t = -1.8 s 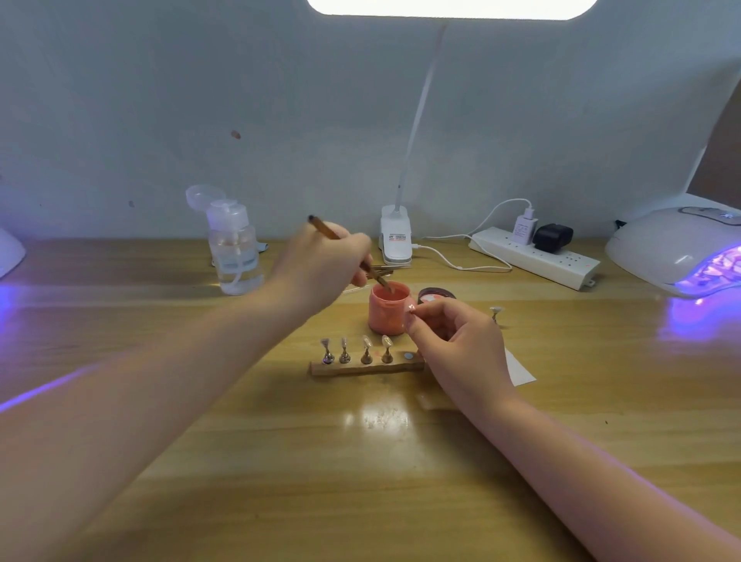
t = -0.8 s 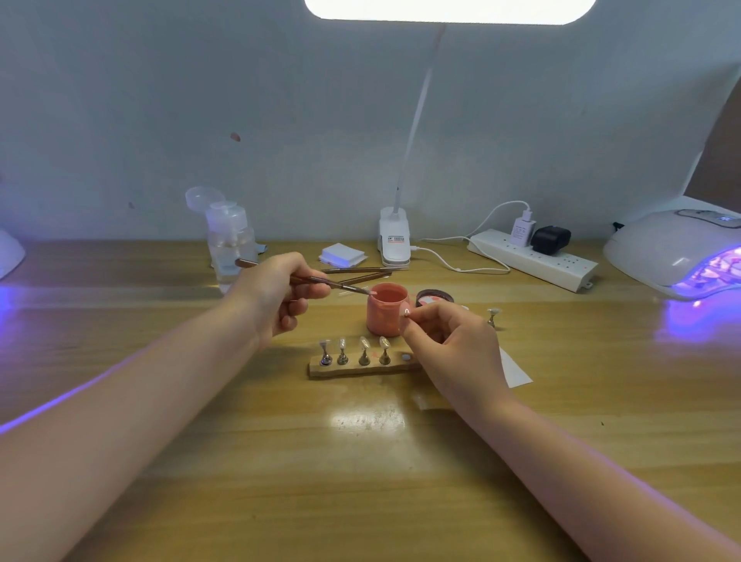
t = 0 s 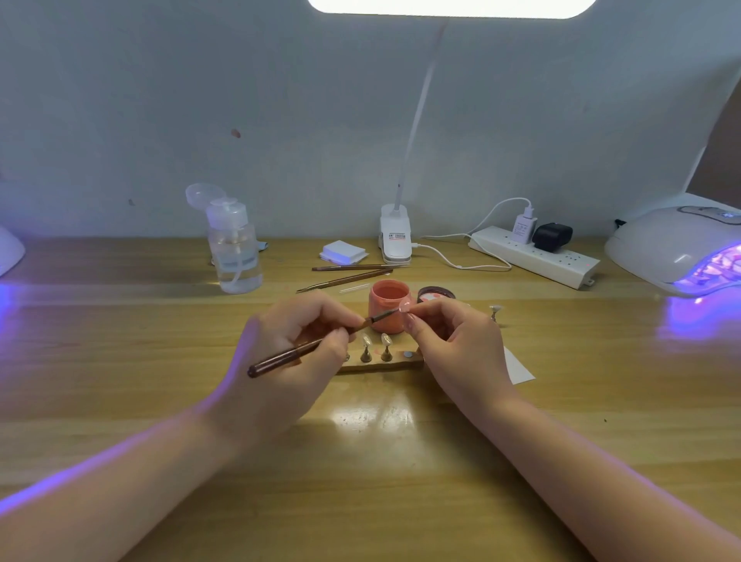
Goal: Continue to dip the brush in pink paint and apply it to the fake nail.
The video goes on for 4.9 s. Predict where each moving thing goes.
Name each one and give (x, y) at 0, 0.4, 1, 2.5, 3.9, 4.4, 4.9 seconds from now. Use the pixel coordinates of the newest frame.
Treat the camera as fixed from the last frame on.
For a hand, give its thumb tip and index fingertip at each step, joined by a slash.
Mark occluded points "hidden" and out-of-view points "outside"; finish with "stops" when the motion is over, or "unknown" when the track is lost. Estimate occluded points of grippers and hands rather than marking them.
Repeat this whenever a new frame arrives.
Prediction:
brown-handled nail brush: (324, 342) (330, 340) (321, 345) (286, 308) (305, 317) (322, 332) (328, 361)
fake nail on metal stand: (406, 313) (407, 312) (409, 312) (411, 333) (423, 323) hidden hidden
fake nail on metal stand: (386, 348) (386, 348) (386, 348) (386, 348) (401, 331) (406, 318) (408, 313)
wooden nail stand base: (366, 364) (366, 364) (366, 364) (366, 364) (379, 352) stops
left hand: (345, 327)/(365, 320) (356, 327)/(375, 317) (345, 331)/(369, 326) (284, 302)/(316, 300) (309, 307)/(333, 303) (343, 324)/(356, 308) (350, 345)/(372, 334)
right hand: (404, 316)/(401, 314) (404, 314)/(402, 313) (403, 314)/(400, 310) (406, 332)/(411, 335) (397, 333)/(395, 332) (405, 327)/(401, 320) (409, 317)/(405, 309)

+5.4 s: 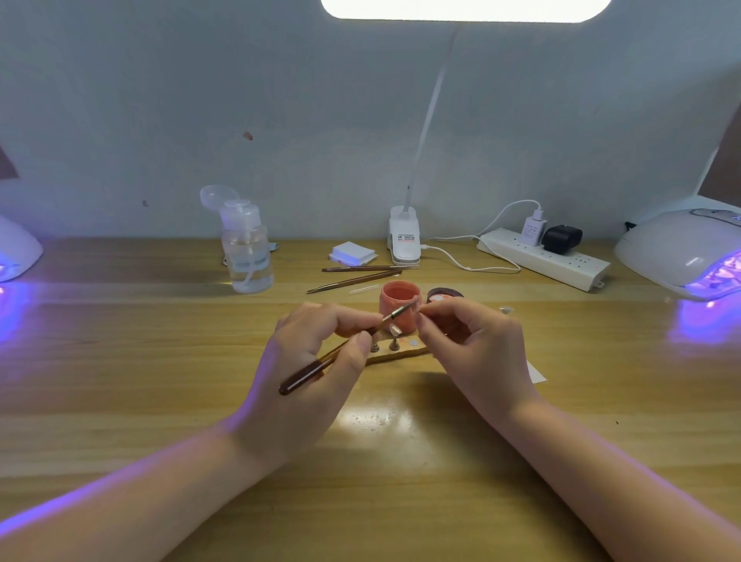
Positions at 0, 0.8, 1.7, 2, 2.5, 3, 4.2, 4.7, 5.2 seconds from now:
brown-handled nail brush: (347, 345) (335, 336) (344, 338) (343, 336) (335, 332) (334, 334) (340, 335) (343, 352) (355, 338)
left hand: (370, 333)/(390, 318) (357, 329)/(374, 322) (365, 329)/(382, 319) (362, 328)/(379, 317) (356, 325)/(374, 316) (348, 328)/(371, 318) (363, 326)/(377, 321) (363, 337)/(384, 332) (375, 333)/(397, 313)

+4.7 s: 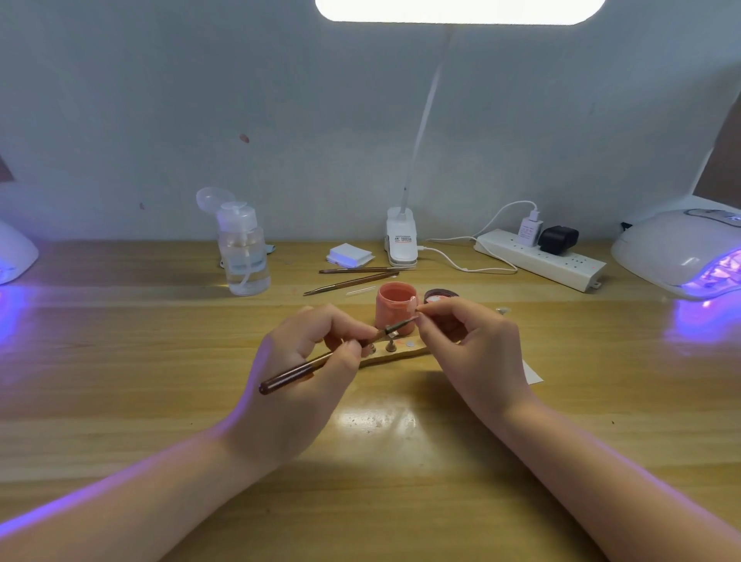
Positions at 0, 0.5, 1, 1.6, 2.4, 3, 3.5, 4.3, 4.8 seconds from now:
brown-handled nail brush: (338, 353) (351, 339) (339, 351) (367, 247) (315, 268) (320, 271) (346, 345) (332, 340) (328, 331)
left hand: (358, 339)/(379, 333) (370, 334)/(392, 314) (363, 335)/(383, 327) (378, 245)/(381, 262) (317, 270)/(332, 276) (323, 260)/(340, 262) (367, 331)/(387, 324) (345, 327)/(370, 328) (346, 317)/(367, 312)

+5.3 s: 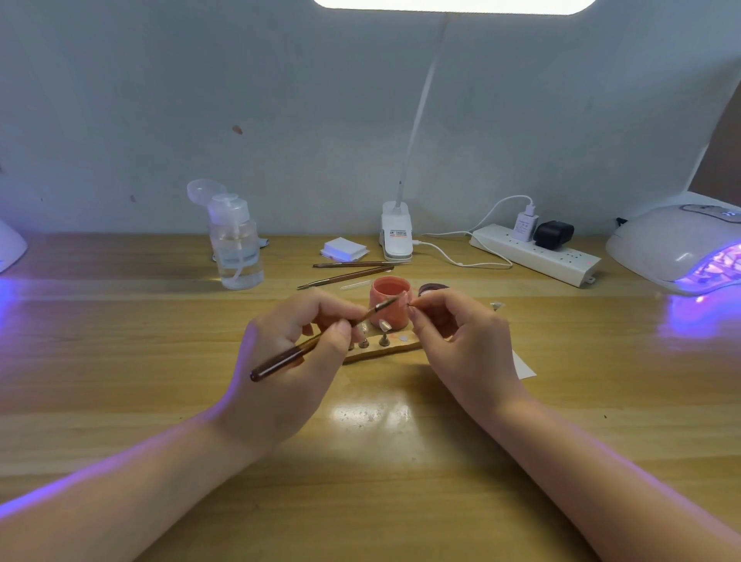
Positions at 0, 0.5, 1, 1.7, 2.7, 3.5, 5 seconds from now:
brown-handled nail brush: (326, 337) (336, 329) (321, 336) (325, 337) (335, 340) (345, 339) (320, 315)
fake nail on metal stand: (411, 304) (411, 303) (411, 304) (415, 303) (412, 302) (414, 301) (406, 320)
left hand: (352, 320)/(370, 314) (356, 321)/(375, 310) (339, 322)/(359, 318) (338, 323)/(365, 321) (353, 328)/(374, 319) (366, 332)/(389, 315) (322, 306)/(344, 298)
right hand: (410, 312)/(409, 305) (410, 312)/(408, 306) (410, 313)/(408, 308) (410, 311)/(408, 304) (410, 312)/(406, 308) (412, 310)/(411, 307) (385, 329)/(382, 328)

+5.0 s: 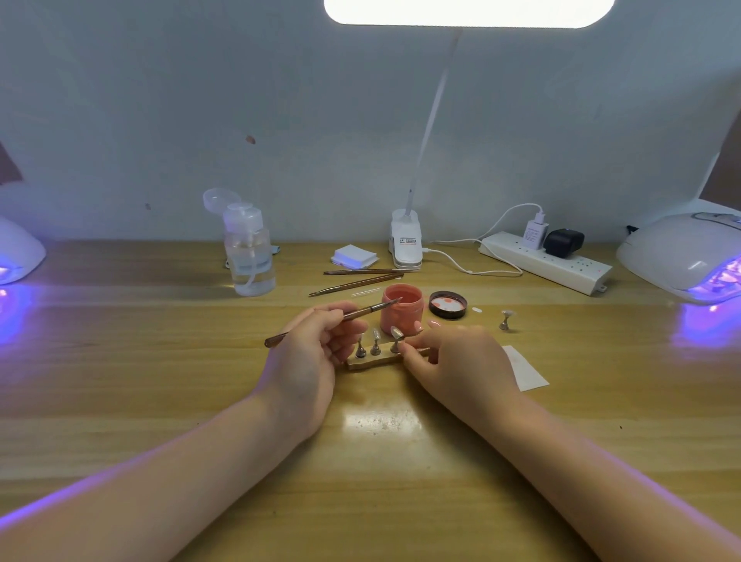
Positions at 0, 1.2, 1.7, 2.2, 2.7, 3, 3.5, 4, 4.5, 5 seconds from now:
brown-handled nail brush: (333, 322) (394, 252) (366, 249) (310, 271) (351, 347) (349, 360) (344, 357) (352, 350) (354, 348) (348, 340)
fake nail on metal stand: (396, 341) (408, 341) (409, 338) (411, 335) (420, 321) (422, 319) stops
left hand: (336, 314)/(357, 306) (405, 247)/(407, 264) (369, 250)/(383, 263) (314, 270)/(331, 273) (366, 336)/(385, 323) (365, 344)/(386, 341) (365, 339)/(385, 332) (371, 335)/(390, 322) (374, 332)/(394, 317) (367, 326)/(384, 310)
right hand: (398, 337)/(394, 336) (404, 346)/(404, 344) (404, 345)/(404, 343) (407, 342)/(407, 341) (418, 329)/(414, 325) stops

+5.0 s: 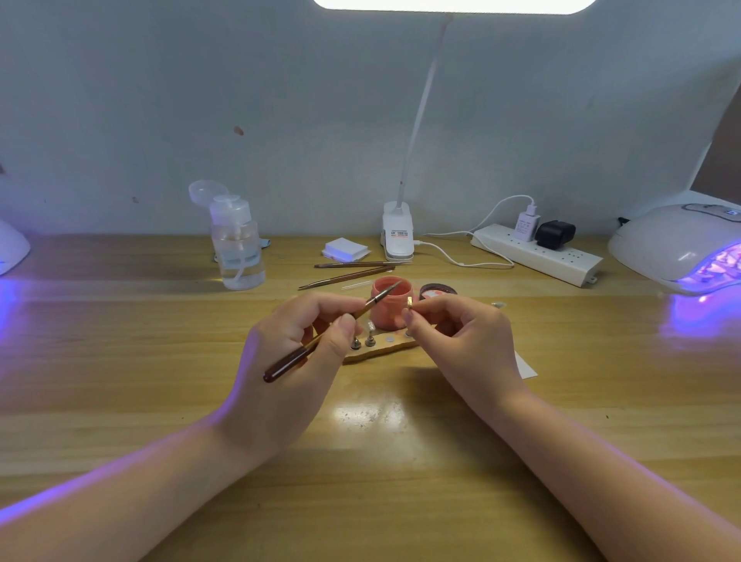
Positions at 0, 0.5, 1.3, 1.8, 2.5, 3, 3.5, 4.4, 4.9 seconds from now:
brown-handled nail brush: (332, 331) (322, 339) (321, 328) (317, 325) (312, 321) stops
fake nail on metal stand: (411, 307) (416, 304) (417, 309) (392, 328) stops
white wipe: (524, 366) (524, 366) (524, 366) (524, 366) (524, 366) (504, 361) (472, 362) (365, 355) (457, 326)
left hand: (351, 318)/(370, 302) (339, 327)/(360, 331) (335, 311)/(354, 302) (330, 312)/(347, 302) (320, 309)/(339, 300) stops
right hand: (406, 316)/(403, 313) (415, 312)/(412, 311) (412, 317)/(412, 320) (388, 325)/(385, 321) (397, 341)/(395, 342) (511, 339)/(517, 348) (455, 339)/(464, 354) (371, 338)/(378, 341) (457, 306)/(456, 312)

